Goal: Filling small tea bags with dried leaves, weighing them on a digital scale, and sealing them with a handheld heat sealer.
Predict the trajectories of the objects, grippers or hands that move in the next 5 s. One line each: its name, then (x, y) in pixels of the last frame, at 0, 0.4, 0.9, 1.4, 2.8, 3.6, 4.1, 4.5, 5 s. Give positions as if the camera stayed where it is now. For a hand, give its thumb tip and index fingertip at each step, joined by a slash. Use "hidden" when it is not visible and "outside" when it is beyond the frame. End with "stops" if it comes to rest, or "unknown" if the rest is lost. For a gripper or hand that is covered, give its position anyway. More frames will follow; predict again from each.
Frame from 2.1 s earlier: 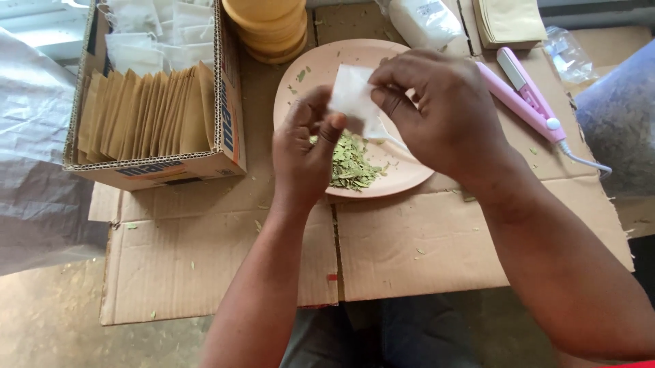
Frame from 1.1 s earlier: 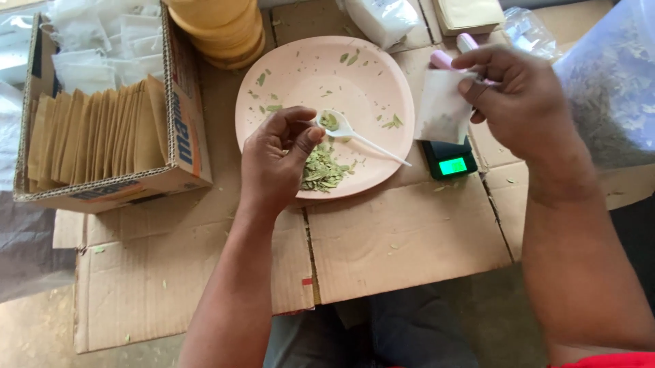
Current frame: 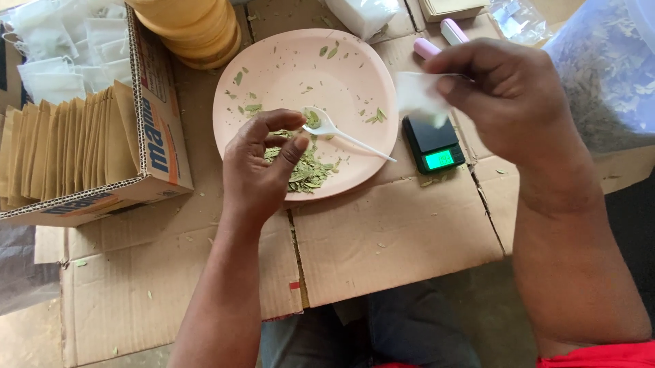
small white tea bag: (424, 97) (330, 146) (285, 120) (287, 120) (290, 122) (290, 121) (293, 121) stops
left hand: (306, 137)/(301, 120) (321, 164)/(314, 127) (278, 128)/(271, 119) (280, 128)/(270, 116) (284, 129)/(274, 119) stops
right hand: (436, 84)/(428, 67) (334, 123)/(323, 116) (451, 29)/(445, 27) (465, 42)/(464, 35) (463, 48)/(458, 40) (472, 60)/(465, 53) (459, 164)/(461, 147) stops

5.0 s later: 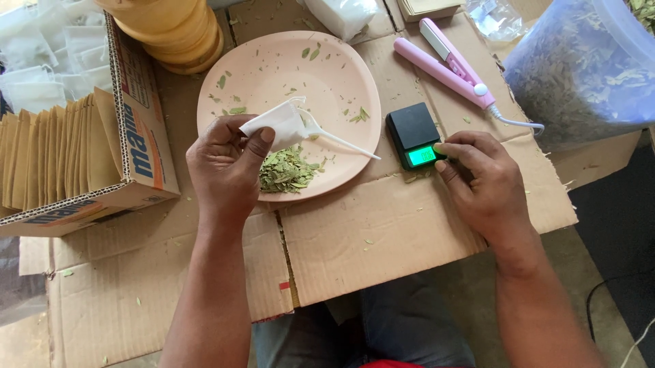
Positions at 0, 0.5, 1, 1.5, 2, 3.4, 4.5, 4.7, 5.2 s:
small white tea bag: (278, 125) (279, 124) (280, 123) (276, 124) (279, 125) (423, 106) (414, 112) stops
left hand: (270, 128)/(262, 122) (269, 128)/(261, 121) (270, 129)/(262, 122) (269, 131)/(260, 122) (272, 132)/(265, 123) (285, 135)/(280, 124) stops
right hand: (440, 155)/(439, 145) (439, 157)/(439, 145) (415, 170)/(438, 120) (401, 163)/(432, 110) (430, 127)/(456, 87) (435, 79)/(431, 70) (495, 57)/(496, 50) (504, 56)/(503, 48) (504, 57)/(502, 50)

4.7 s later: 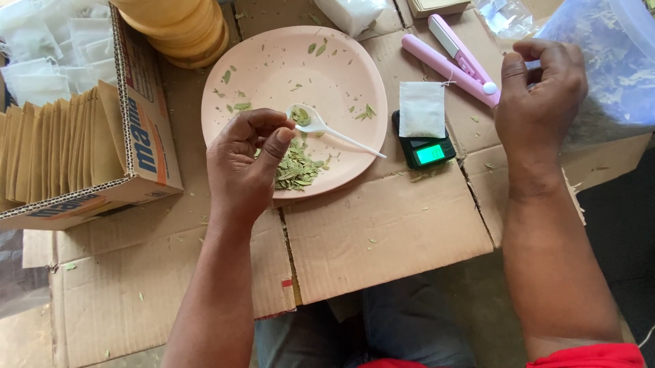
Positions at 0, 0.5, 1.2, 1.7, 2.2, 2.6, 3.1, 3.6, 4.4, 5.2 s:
small white tea bag: (422, 110) (422, 110) (422, 110) (422, 110) (422, 110) (422, 110) (422, 110) (421, 110) (277, 123) (256, 121)
left hand: (292, 132)/(287, 120) (292, 132)/(285, 120) (292, 132)/(287, 121) (293, 132)/(288, 121) (293, 133)/(288, 121) (293, 133)/(288, 121) (289, 131)/(284, 122) (285, 130)/(281, 120) (285, 141)/(256, 98) (248, 114)/(250, 113)
right hand: (516, 53)/(515, 46) (516, 54)/(514, 47) (523, 55)/(521, 47) (520, 55)/(518, 49) (516, 54)/(515, 50) (511, 56)/(510, 50) (438, 68)/(433, 56) (428, 84)/(421, 74) (290, 102)/(282, 87) (334, 138)/(334, 124)

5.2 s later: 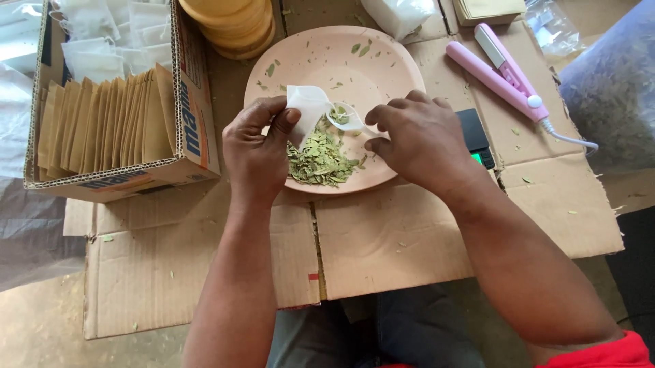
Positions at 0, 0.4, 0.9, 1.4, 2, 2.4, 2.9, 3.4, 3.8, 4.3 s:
small white tea bag: (305, 112) (307, 115) (324, 124) (326, 126) (326, 124) (328, 124) (328, 124) (328, 124) (328, 124) (271, 94)
white plastic spoon: (365, 127) (382, 96) (381, 84) (377, 84) (375, 83) (379, 84) (383, 88) (384, 84) (381, 89) (387, 94)
left hand: (298, 105)/(300, 104) (297, 108)/(301, 105) (314, 119)/(320, 115) (316, 120)/(323, 115) (316, 119)/(322, 114) (317, 120)/(322, 113) (318, 120)/(321, 112) (318, 120)/(321, 112) (317, 121)/(321, 113) (259, 103)/(269, 86)
right hand: (373, 137)/(373, 124) (402, 103)/(396, 93) (400, 81)/(393, 66) (389, 66)/(383, 64) (395, 67)/(384, 60) (398, 77)/(390, 63) (403, 84)/(393, 73) (408, 79)/(398, 68) (404, 86)/(396, 74) (404, 97)/(397, 85)

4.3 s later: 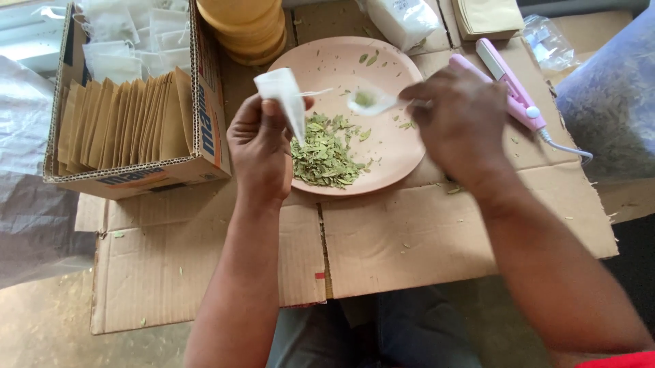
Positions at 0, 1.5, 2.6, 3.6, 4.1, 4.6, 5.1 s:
small white tea bag: (285, 100) (386, 125) (467, 127) stops
white plastic spoon: (393, 102) (371, 133) stops
left hand: (274, 107)/(283, 92) (365, 148)/(364, 130) (347, 132)/(342, 117) (337, 125)/(335, 118) stops
right hand: (409, 106)/(402, 95) (398, 112)/(396, 83) (493, 100)/(485, 83) (532, 82)/(527, 78) (528, 86)/(524, 78) stops

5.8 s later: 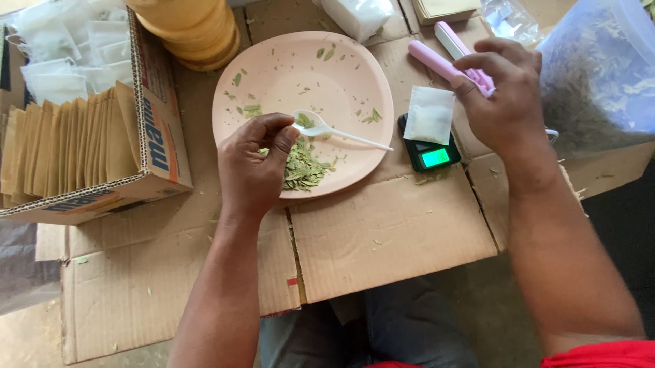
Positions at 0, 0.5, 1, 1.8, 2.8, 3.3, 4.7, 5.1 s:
small white tea bag: (430, 114) (430, 114) (349, 96) (277, 126) (290, 141) (292, 143) (298, 142) (298, 142)
pink handheld heat sealer: (458, 65) (458, 65) (454, 64) (452, 64) (296, 122) (297, 123) stops
left hand: (293, 128)/(291, 120) (290, 127)/(289, 118) (307, 136)/(292, 99) (267, 117)/(271, 111) (278, 121)/(285, 110) (282, 123)/(269, 101) (291, 129)/(266, 97) (293, 129)/(270, 99)
right hand: (456, 73)/(458, 62) (428, 89)/(432, 87) (364, 88)/(371, 86) (456, 89)/(473, 48) (347, 141)/(337, 92) (347, 145)/(337, 96) stops

